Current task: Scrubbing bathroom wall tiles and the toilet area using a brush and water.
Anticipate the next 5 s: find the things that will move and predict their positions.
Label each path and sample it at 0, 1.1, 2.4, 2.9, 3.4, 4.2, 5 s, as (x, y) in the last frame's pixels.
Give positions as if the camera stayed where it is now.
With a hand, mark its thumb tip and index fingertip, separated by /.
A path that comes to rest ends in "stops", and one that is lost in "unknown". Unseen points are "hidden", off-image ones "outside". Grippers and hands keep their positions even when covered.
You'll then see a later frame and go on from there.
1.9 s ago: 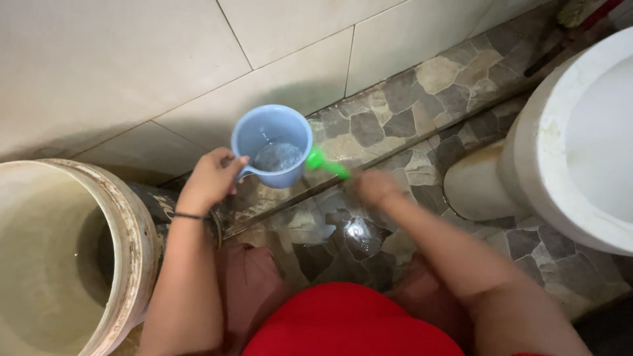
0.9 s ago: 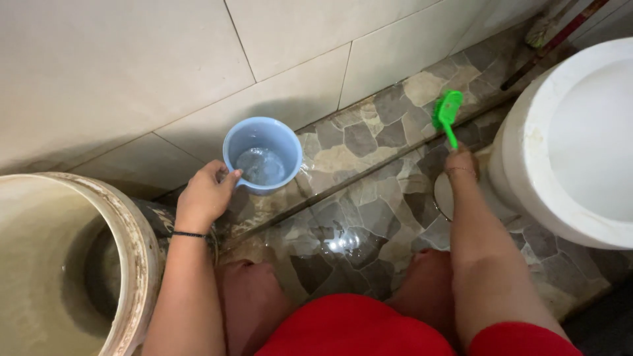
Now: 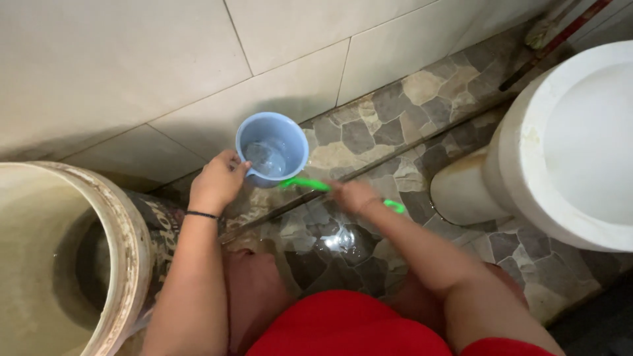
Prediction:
blue plastic water dipper: (271, 149) (262, 184) (31, 212) (101, 264) (75, 243) stops
green long-handled scrub brush: (324, 187) (341, 164) (295, 187) (377, 139) (426, 131) (336, 175) (422, 50)
left hand: (247, 165)/(236, 165) (235, 179)/(228, 198) (59, 252)/(36, 251) (71, 266)/(52, 266) (98, 204)/(66, 174) (246, 130)/(196, 89) (250, 133)/(202, 85)
right hand: (343, 186)/(339, 169) (358, 175)/(359, 162) (317, 187)/(312, 179) (382, 154)/(390, 153) (415, 144)/(420, 140) (366, 178)/(367, 174) (426, 77)/(437, 65)

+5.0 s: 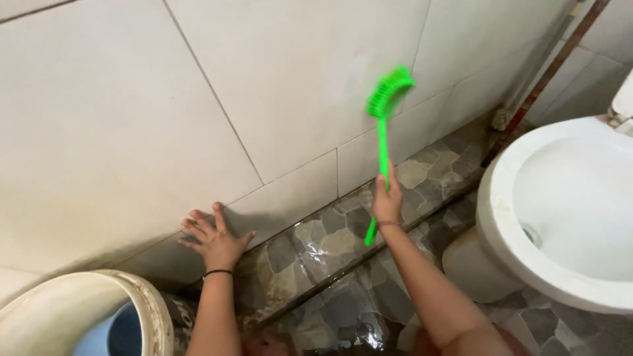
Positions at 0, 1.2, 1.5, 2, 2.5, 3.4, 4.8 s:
green long-handled scrub brush: (384, 153) (365, 110) (422, 146) (442, 87) (410, 66) (405, 140) (330, 117)
left hand: (254, 234)/(215, 201) (251, 231)/(217, 195) (253, 234)/(221, 196) (255, 233)/(222, 196) (241, 147)/(225, 112) (249, 134)/(219, 104) (229, 178)/(202, 154)
right hand: (391, 173)/(399, 162) (389, 147)/(396, 127) (416, 155)/(419, 146) (428, 110)/(434, 97) (407, 95)/(415, 81) (404, 141)/(400, 140) (335, 153)/(344, 135)

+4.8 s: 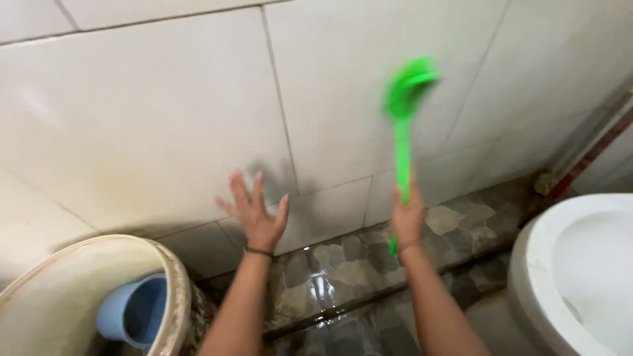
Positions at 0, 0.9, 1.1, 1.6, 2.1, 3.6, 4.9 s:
green long-handled scrub brush: (403, 153) (312, 236) (318, 132) (312, 192) (315, 212) (269, 234) (340, 14)
left hand: (293, 197)/(276, 169) (176, 220)/(154, 216) (173, 222)/(152, 218) (168, 226)/(150, 222) (171, 222)/(146, 223) (171, 227)/(149, 226) (243, 194)/(219, 175)
right hand: (402, 189)/(414, 173) (327, 255)/(323, 230) (326, 192)/(331, 165) (332, 228)/(328, 205) (328, 242)/(328, 218) (286, 254)/(285, 228) (362, 67)/(366, 28)

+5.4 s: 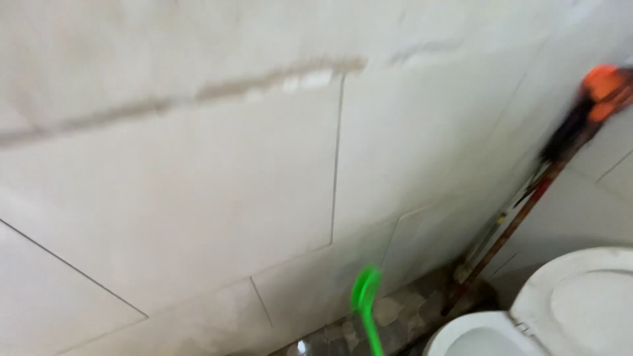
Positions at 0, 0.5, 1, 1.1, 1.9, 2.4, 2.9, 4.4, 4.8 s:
green long-handled scrub brush: (371, 326) (431, 316) (423, 201) (424, 174) (308, 233) (365, 184) (368, 168) (394, 158) (368, 141)
right hand: (385, 317)/(391, 302) (434, 350)/(431, 343) (424, 262)/(423, 228) (415, 237)/(424, 206) (335, 269)/(339, 238) (375, 230)/(383, 204) (367, 221)/(369, 196) (414, 202)/(422, 173) (364, 208)/(365, 181)

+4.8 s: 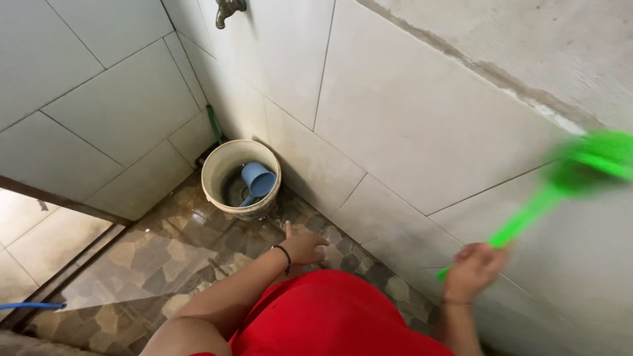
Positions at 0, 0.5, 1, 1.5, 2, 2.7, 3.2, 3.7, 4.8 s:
green long-handled scrub brush: (529, 215) (361, 170) (322, 180) (294, 154) (299, 111) (291, 162) (297, 174) (299, 166) (290, 156)
left hand: (328, 261)/(329, 245) (284, 240)/(289, 225) (225, 202)/(232, 189) (225, 195)/(235, 184) (216, 196)/(215, 199) (186, 209)/(188, 203) (191, 210)/(192, 205) (188, 209)/(189, 204) (293, 147)/(307, 152)
right hand: (474, 240)/(494, 230) (361, 211)/(380, 189) (324, 199)/(331, 178) (299, 175)/(304, 155) (301, 141)/(304, 123) (288, 170)/(287, 154) (292, 178)/(292, 164) (294, 175)/(294, 158) (288, 192)/(294, 170)

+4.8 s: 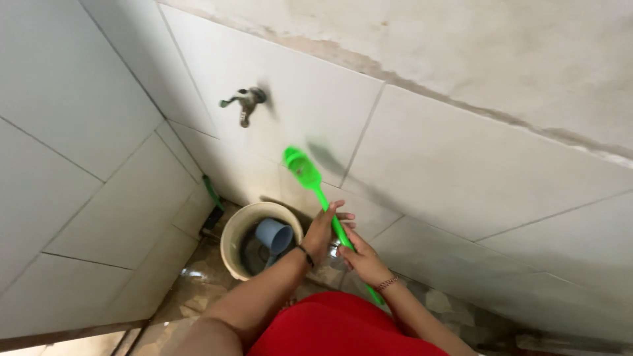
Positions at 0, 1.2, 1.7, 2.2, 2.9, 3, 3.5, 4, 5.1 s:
green long-handled scrub brush: (330, 214) (411, 180) (397, 144) (351, 145) (354, 130) (346, 146) (369, 157) (410, 219) (467, 241)
left hand: (333, 205)/(342, 203) (424, 186)/(428, 205) (407, 153)/(410, 174) (359, 150)/(366, 171) (364, 137)/(368, 160) (360, 150)/(364, 170) (379, 154)/(383, 176) (423, 213)/(423, 236) (385, 259)/(381, 264)
right hand: (341, 252)/(338, 227) (423, 245)/(424, 216) (403, 219)/(405, 189) (366, 216)/(367, 189) (359, 200)/(365, 172) (361, 207)/(367, 180) (374, 223)/(377, 199) (428, 273)/(429, 259) (482, 270)/(489, 267)

